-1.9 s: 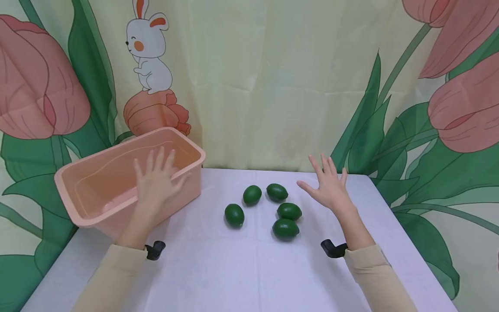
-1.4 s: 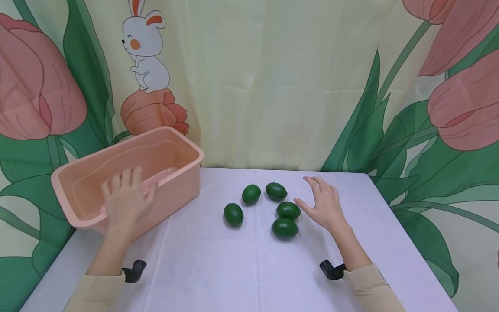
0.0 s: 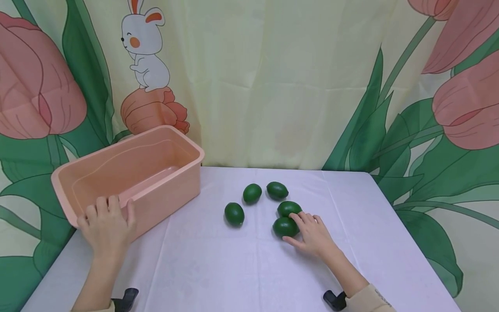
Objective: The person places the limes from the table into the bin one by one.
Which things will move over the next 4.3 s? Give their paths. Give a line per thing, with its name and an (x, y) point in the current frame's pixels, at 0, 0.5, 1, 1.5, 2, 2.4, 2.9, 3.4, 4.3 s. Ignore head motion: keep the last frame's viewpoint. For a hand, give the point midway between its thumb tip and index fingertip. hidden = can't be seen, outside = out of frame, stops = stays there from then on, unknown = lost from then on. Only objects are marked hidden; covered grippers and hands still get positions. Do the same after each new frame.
green lime: (285, 227) (285, 227) (284, 226) (283, 226) (281, 222) (277, 206) (268, 193) (255, 183) (231, 165)
right hand: (290, 228) (290, 228) (290, 227) (288, 227) (286, 223) (283, 209) (273, 195) (261, 185) (237, 165)

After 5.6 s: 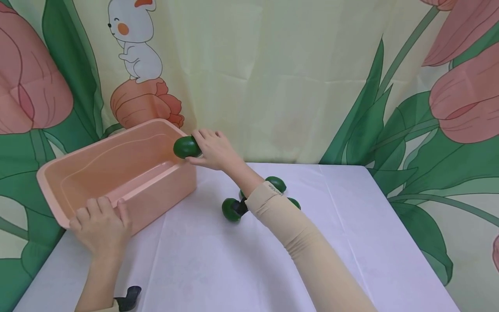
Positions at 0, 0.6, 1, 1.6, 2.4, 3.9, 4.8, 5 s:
green lime: (186, 147) (170, 150) (166, 153) (163, 155) hidden hidden hidden hidden
right hand: (191, 148) (174, 149) (169, 150) (165, 153) (168, 154) (197, 158) (218, 173) (222, 177)

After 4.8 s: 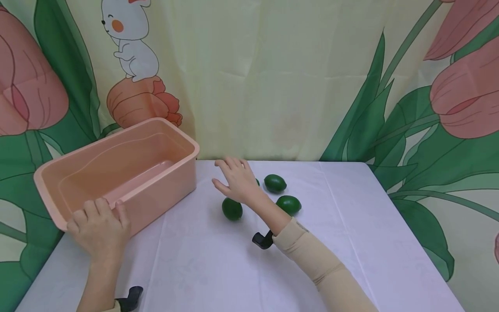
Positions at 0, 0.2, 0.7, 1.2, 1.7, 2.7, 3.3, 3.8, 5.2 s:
right hand: (217, 173) (221, 177) (234, 183) (247, 187) (259, 191) (282, 200) (290, 205) stops

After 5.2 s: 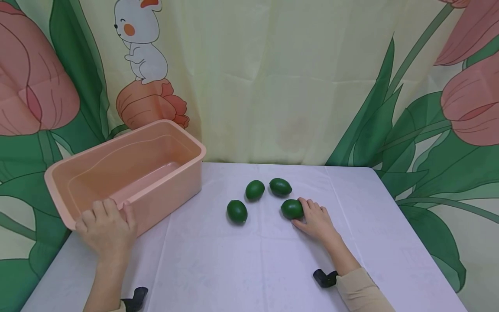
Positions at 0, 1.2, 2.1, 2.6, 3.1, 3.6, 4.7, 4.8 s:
green lime: (292, 209) (291, 208) (290, 205) (288, 201) (283, 197) (275, 192) (256, 180) (254, 179)
right hand: (299, 211) (298, 210) (298, 208) (295, 205) (290, 200) (282, 195) (264, 183) (262, 181)

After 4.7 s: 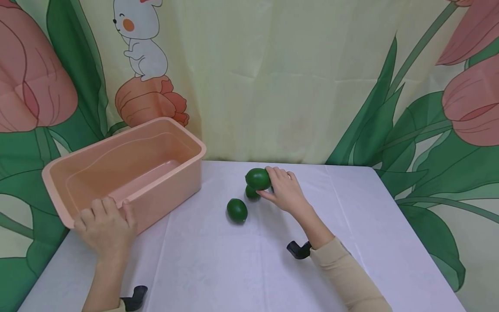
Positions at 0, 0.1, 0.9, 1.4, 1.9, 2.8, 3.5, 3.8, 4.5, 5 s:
green lime: (258, 179) (255, 179) (237, 171) (226, 167) (217, 163) (204, 154) (192, 148) (187, 146) (171, 148) (167, 148)
right hand: (264, 182) (262, 181) (243, 172) (232, 168) (223, 165) (209, 156) (197, 149) (192, 147) (176, 149) (172, 150)

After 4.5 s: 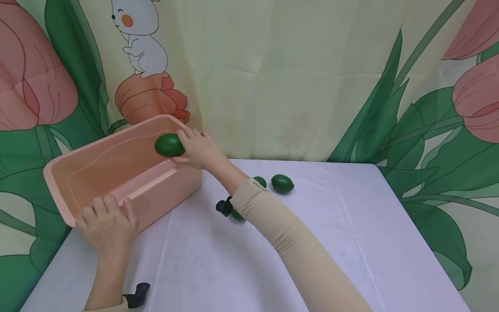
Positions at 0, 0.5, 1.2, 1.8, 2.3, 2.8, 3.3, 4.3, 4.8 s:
green lime: (169, 146) (165, 146) (167, 145) (172, 147) (165, 164) stops
right hand: (175, 147) (172, 148) (173, 147) (175, 147) (178, 146) (181, 146) (184, 148) (217, 162) (230, 174)

